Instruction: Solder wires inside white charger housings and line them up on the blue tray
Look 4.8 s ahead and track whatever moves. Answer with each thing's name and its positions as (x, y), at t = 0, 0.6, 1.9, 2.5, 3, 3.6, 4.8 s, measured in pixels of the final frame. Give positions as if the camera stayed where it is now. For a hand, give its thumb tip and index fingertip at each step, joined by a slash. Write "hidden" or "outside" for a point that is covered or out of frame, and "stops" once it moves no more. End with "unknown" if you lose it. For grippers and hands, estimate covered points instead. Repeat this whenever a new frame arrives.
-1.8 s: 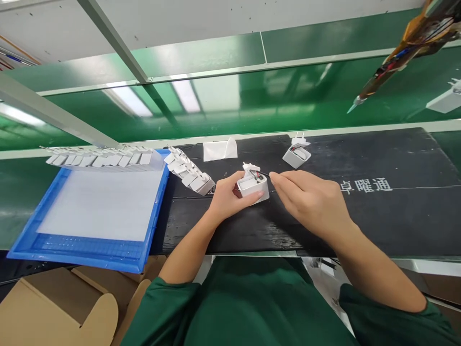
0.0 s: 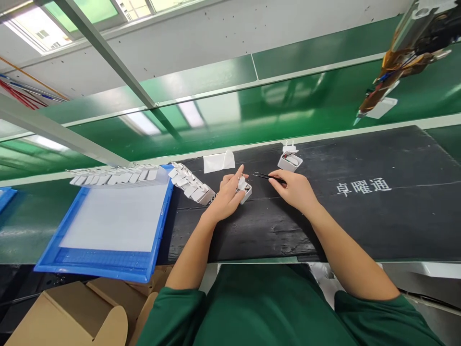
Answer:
white charger housing: (244, 189) (245, 191) (213, 198) stops
white charger housing: (290, 160) (290, 160) (284, 164) (297, 162) (300, 169) stops
white charger housing: (382, 107) (382, 107) (382, 107) (382, 107) (296, 112) (262, 171) (222, 175)
black tweezers: (267, 177) (255, 183) hidden hidden hidden hidden hidden
orange and silver pneumatic dispensing tool: (398, 60) (398, 60) (355, 73) (363, 79) (381, 67) (325, 75) (279, 100)
left hand: (242, 190)/(247, 169) (251, 191)/(247, 182) (276, 174)/(290, 161) (292, 170)/(293, 165) (296, 124)/(278, 106) (260, 174)/(257, 142) (263, 172)/(259, 164)
right hand: (271, 180)/(269, 178) (256, 186)/(257, 184) (310, 125)/(312, 119) (317, 128)/(317, 126) (327, 125)/(321, 125) (285, 131)/(283, 126) (258, 156)/(257, 138)

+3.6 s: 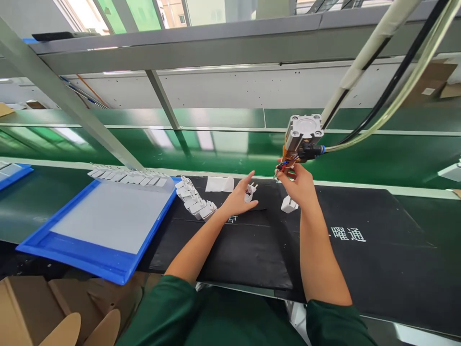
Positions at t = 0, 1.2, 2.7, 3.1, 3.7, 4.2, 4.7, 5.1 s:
white charger housing: (250, 192) (232, 192) (227, 190) (231, 190) (234, 191) (237, 187) (242, 193) (236, 201)
orange and silver pneumatic dispensing tool: (297, 144) (263, 155) (268, 153) (275, 151) (280, 151) stops
left hand: (253, 202)/(255, 174) (256, 200)/(253, 193) (251, 195)/(249, 192) (250, 196)/(252, 192) (249, 203)/(246, 197) (246, 196)/(248, 183) (248, 197)/(247, 191) (243, 207)/(242, 197)
right hand: (276, 171)/(276, 167) (252, 184)/(254, 171) (260, 186)/(259, 174) (263, 182)/(262, 171) stops

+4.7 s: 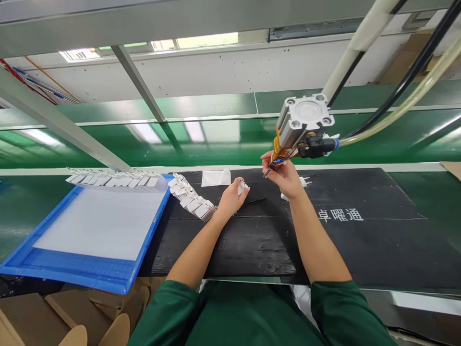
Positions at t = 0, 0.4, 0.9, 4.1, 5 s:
white charger housing: (243, 187) (241, 195) (214, 222) hidden hidden
bunch of white chargers: (194, 204) (194, 204) (199, 209) hidden (74, 191)
orange and silver pneumatic dispensing tool: (288, 135) (289, 136) (291, 136) (304, 143) (284, 142)
left hand: (247, 189)/(245, 183) (243, 199)/(241, 189) (218, 220)/(211, 203) unknown

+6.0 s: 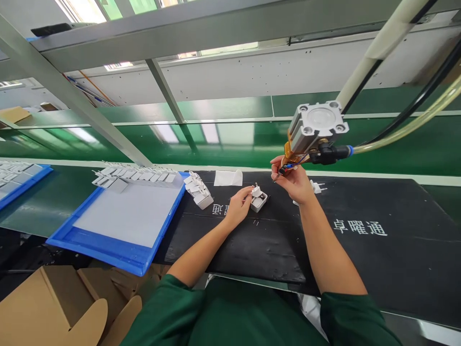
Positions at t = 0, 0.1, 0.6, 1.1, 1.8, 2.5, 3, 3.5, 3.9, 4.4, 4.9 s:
white charger housing: (258, 199) (259, 197) (253, 192) (252, 192) (256, 197) (242, 189) (246, 192) (248, 193) (249, 197) (218, 206) (207, 210)
orange and silver pneumatic dispensing tool: (299, 141) (299, 142) (301, 155) (307, 153) (312, 163) (307, 146) (305, 147) (303, 145) (302, 147) (307, 137) (328, 134)
left hand: (252, 196)/(257, 188) (259, 202)/(260, 194) (260, 201)/(256, 194) (259, 200)/(256, 190) (267, 204)/(262, 193) (247, 192)/(246, 185) (253, 195)/(251, 189) (252, 198)/(256, 185) (253, 202)/(252, 191) (225, 207)/(219, 193) (310, 209)/(307, 186)
right hand: (270, 176)/(272, 164) (269, 179)/(270, 166) (254, 193)/(256, 176) (257, 193)/(258, 175) (253, 205)/(250, 187) (261, 187)/(261, 172) (260, 186)/(260, 172) (260, 186)/(261, 173) (261, 185)/(262, 172) (275, 173)/(275, 169) (304, 163)/(303, 156)

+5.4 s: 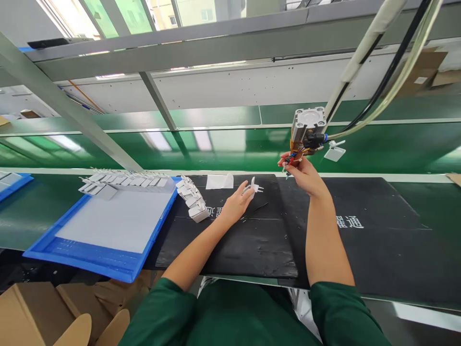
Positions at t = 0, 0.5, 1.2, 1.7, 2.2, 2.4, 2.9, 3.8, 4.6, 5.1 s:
white charger housing: (251, 190) (242, 194) (239, 194) (240, 196) (237, 195) (229, 192) (229, 193) (232, 194) (209, 195) (207, 194)
white charger housing: (335, 152) (335, 152) (335, 152) (335, 152) (335, 152) (335, 152) (335, 152) (335, 152) (335, 152) (280, 166)
orange and silver pneumatic dispensing tool: (302, 136) (273, 153) (279, 148) (280, 159) (285, 159) (283, 154) (284, 145) (280, 148) (276, 147) (274, 153)
left hand: (251, 197)/(255, 189) (247, 203)/(244, 193) (248, 202)/(245, 189) (256, 203)/(250, 196) (251, 201)/(247, 193) (240, 195)/(238, 188) (240, 201)/(234, 196) (238, 198)/(238, 189) (214, 197)/(204, 181) unknown
right hand: (281, 164)/(283, 157) (246, 194)/(245, 171) (243, 188)/(243, 173) (236, 199)/(237, 181) (248, 202)/(242, 183) (247, 193)/(244, 180) (253, 183)/(251, 174) (251, 183)/(252, 173) (253, 182)/(253, 173) (256, 183)/(253, 180)

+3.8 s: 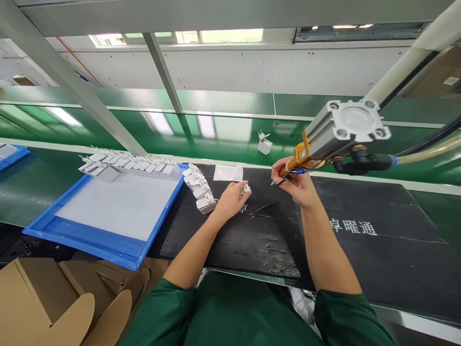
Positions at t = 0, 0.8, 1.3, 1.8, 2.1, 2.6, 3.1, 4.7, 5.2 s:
white charger housing: (245, 189) (218, 187) (216, 186) stops
white charger housing: (264, 145) (264, 145) (267, 158) (269, 169) (264, 195) (259, 198) (250, 189) (254, 194) (235, 187)
orange and silver pneumatic dispensing tool: (315, 144) (309, 143) (302, 149) (307, 146) (309, 142) (313, 147) (321, 156) (333, 162) (327, 150)
left hand: (249, 193)/(249, 183) (223, 189)/(213, 172) unknown
right hand: (273, 181)/(274, 169) (276, 180)/(275, 170) (279, 181)/(273, 177) (283, 178)/(278, 174) (278, 178)/(276, 168) (276, 188)/(272, 169) (259, 194)/(262, 173) (269, 205)/(263, 180) (268, 194)/(267, 173)

